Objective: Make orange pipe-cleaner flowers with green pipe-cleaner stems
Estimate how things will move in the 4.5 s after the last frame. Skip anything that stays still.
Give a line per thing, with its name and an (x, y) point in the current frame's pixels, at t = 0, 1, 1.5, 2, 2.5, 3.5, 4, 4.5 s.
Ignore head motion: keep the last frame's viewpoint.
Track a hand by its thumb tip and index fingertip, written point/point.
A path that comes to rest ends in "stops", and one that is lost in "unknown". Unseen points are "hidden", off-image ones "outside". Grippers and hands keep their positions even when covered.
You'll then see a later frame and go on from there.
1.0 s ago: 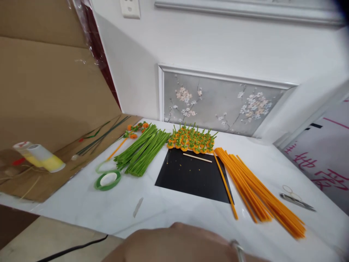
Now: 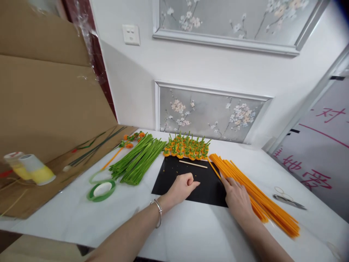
orange pipe cleaner: (222, 180) (212, 170) (198, 185) (188, 211) (173, 210) (174, 214) (176, 216) (176, 216)
orange pipe cleaner: hidden hidden hidden hidden (250, 186) (231, 200) (229, 201) (228, 199)
left hand: (199, 181)/(187, 185) (185, 164)/(186, 167) (183, 166)/(184, 169) (185, 169)/(186, 171) (187, 170)/(190, 171) (192, 168)/(194, 176) (192, 171)/(192, 174) (192, 170)/(191, 176)
right hand: (232, 189)/(221, 178) (219, 175)/(207, 168) (198, 181)/(196, 176) (224, 168)/(224, 170) (225, 163)/(221, 160) (194, 172)/(189, 172) (194, 174)/(190, 171) (198, 174)/(189, 170)

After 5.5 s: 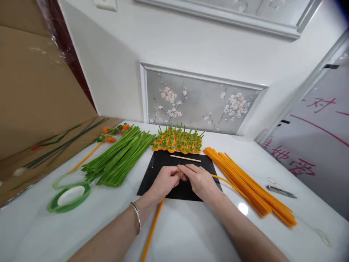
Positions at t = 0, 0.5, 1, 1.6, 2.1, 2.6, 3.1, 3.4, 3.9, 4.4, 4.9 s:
orange pipe cleaner: (155, 220) (156, 218) (152, 213) (183, 165) (155, 197) (184, 168) (150, 201) (135, 227) (138, 222) (131, 236) (131, 239)
orange pipe cleaner: (225, 181) (224, 180) (225, 179) (232, 187) (226, 176) (226, 181) (228, 177) (228, 178) (228, 180) stops
left hand: (186, 173)/(186, 180) (185, 172)/(186, 178) (187, 169)/(184, 177) (181, 166)/(186, 169) (186, 164)/(183, 171) (181, 168)/(186, 173) (186, 169)/(183, 173) (182, 168)/(183, 175) (184, 169)/(184, 176) (181, 172)/(182, 179) (184, 171)/(183, 176)
right hand: (190, 173)/(178, 166) (188, 171)/(183, 170) (189, 171)/(185, 171) (191, 165)/(188, 172) (191, 163)/(186, 164) (191, 170)/(188, 176) (193, 165)/(187, 168) (193, 168)/(191, 173) (191, 168)/(187, 167) (193, 173)/(191, 179) (189, 169)/(189, 174)

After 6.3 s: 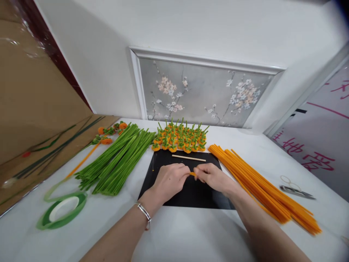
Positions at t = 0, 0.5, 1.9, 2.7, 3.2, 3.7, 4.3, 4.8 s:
orange pipe cleaner: (190, 174) (144, 220) (289, 210) (284, 200) (287, 204) (300, 215) (313, 232) (314, 229)
orange pipe cleaner: (196, 175) (233, 177) (215, 167) (222, 167) (223, 167) (195, 182) (196, 189) (192, 173)
thin wooden stick: (189, 158) (189, 158) (189, 158) (182, 164) (188, 172) (198, 189) (209, 196) (200, 165)
left hand: (187, 173)/(188, 178) (182, 171)/(183, 170) (190, 170)/(189, 171) (175, 161)/(178, 161) (183, 171)/(186, 177) (191, 175)/(189, 199) (197, 197)/(196, 200) (191, 172)/(193, 170)
right hand: (197, 170)/(198, 179) (202, 160)/(200, 161) (189, 173)/(188, 172) (199, 164)/(195, 165) (195, 172)/(190, 169) (200, 176)/(195, 183) (197, 184)/(195, 188) (194, 179)/(195, 187)

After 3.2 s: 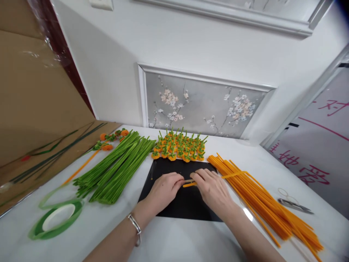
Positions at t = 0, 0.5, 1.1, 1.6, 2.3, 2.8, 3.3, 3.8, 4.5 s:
orange pipe cleaner: (286, 217) (298, 228) (312, 247) (313, 243) (316, 234) (271, 192) (264, 190) (270, 191) (254, 184)
orange pipe cleaner: (222, 178) (195, 192) (196, 199) (192, 182) (192, 182) (199, 192) (195, 186) stops
thin wooden stick: (188, 181) (198, 200) (208, 207) (200, 175) (195, 175) (209, 199) (202, 178) (205, 189) (206, 183)
left hand: (183, 180)/(186, 187) (192, 184)/(188, 210) (196, 208)/(196, 210) (191, 182)/(193, 180) (187, 181)/(190, 185) (195, 193)/(197, 198) (188, 181)/(195, 178) (192, 187)/(197, 187) (191, 184)/(200, 177)
right hand: (195, 181)/(190, 178) (200, 186)/(195, 193) (197, 194)/(194, 198) (194, 189)/(195, 198) (200, 181)/(199, 185) (201, 182)/(203, 186) (202, 196)/(202, 205) (205, 181)/(201, 184) (201, 194)/(201, 201)

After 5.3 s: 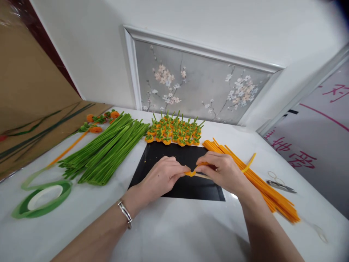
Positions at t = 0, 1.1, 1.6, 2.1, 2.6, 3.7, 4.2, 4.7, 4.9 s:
orange pipe cleaner: (248, 164) (247, 169) (252, 169) (249, 170) (250, 170) (249, 172) stops
orange pipe cleaner: (191, 173) (184, 162) (191, 169) (189, 169) (191, 171) (187, 183) (184, 171) (183, 173) (188, 178)
thin wooden stick: (198, 175) (191, 157) (198, 171) (196, 170) (196, 171) (196, 186) (192, 168) (190, 173) (197, 180)
left hand: (185, 171)/(191, 173) (178, 162)/(184, 159) (183, 169)/(190, 169) (185, 172)/(189, 168) (188, 173)/(191, 172) (189, 191)/(184, 194) (183, 173)/(186, 173) (184, 175)/(186, 175) (188, 182)/(186, 183)
right hand: (197, 167)/(196, 169) (193, 174)/(199, 183) (197, 162)/(196, 165) (196, 161)/(198, 170) (195, 163)/(197, 170) (193, 173)/(192, 177) (192, 181)/(194, 189) (192, 172)/(193, 178) (192, 169)/(192, 174)

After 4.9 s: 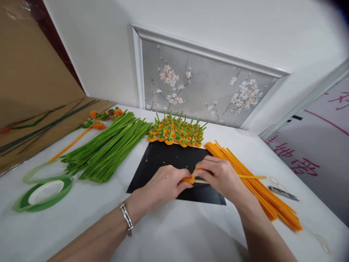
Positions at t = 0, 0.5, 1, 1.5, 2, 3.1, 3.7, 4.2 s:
orange pipe cleaner: (190, 179) (190, 177) (188, 172) (193, 178) (192, 177) (193, 177) (192, 172) (190, 170)
thin wooden stick: (198, 181) (201, 178) (194, 168) (201, 180) (202, 178) (200, 178) (199, 172) (193, 165)
left hand: (189, 183)/(187, 184) (191, 180)/(196, 173) (184, 171)/(191, 169) (194, 182)/(189, 183) (195, 180)/(198, 171) (192, 180)/(193, 178) (190, 174)/(196, 166) (186, 168)/(191, 161)
right hand: (195, 170)/(194, 175) (196, 174)/(200, 184) (198, 182)/(205, 192) (199, 168)/(198, 172) (197, 177)/(202, 188) (199, 166)/(199, 172) (199, 173)/(203, 183) (197, 185)/(209, 195)

